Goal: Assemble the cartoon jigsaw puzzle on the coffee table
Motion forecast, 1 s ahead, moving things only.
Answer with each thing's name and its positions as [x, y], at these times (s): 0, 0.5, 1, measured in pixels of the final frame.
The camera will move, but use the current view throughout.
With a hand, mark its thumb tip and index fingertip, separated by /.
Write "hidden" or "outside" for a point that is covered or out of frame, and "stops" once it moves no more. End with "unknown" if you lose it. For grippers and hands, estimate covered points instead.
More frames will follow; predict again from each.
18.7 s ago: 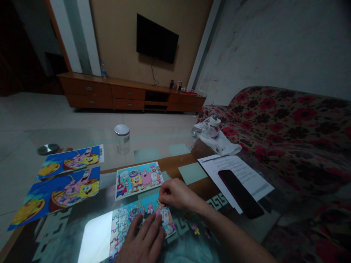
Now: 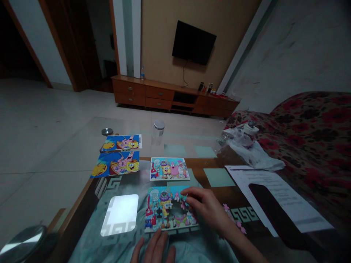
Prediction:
small colorful jigsaw piece: [184, 198] [168, 198] [156, 215]
right hand: [188, 199]/[181, 196] [170, 199]/[161, 198] [161, 213]/[157, 217]

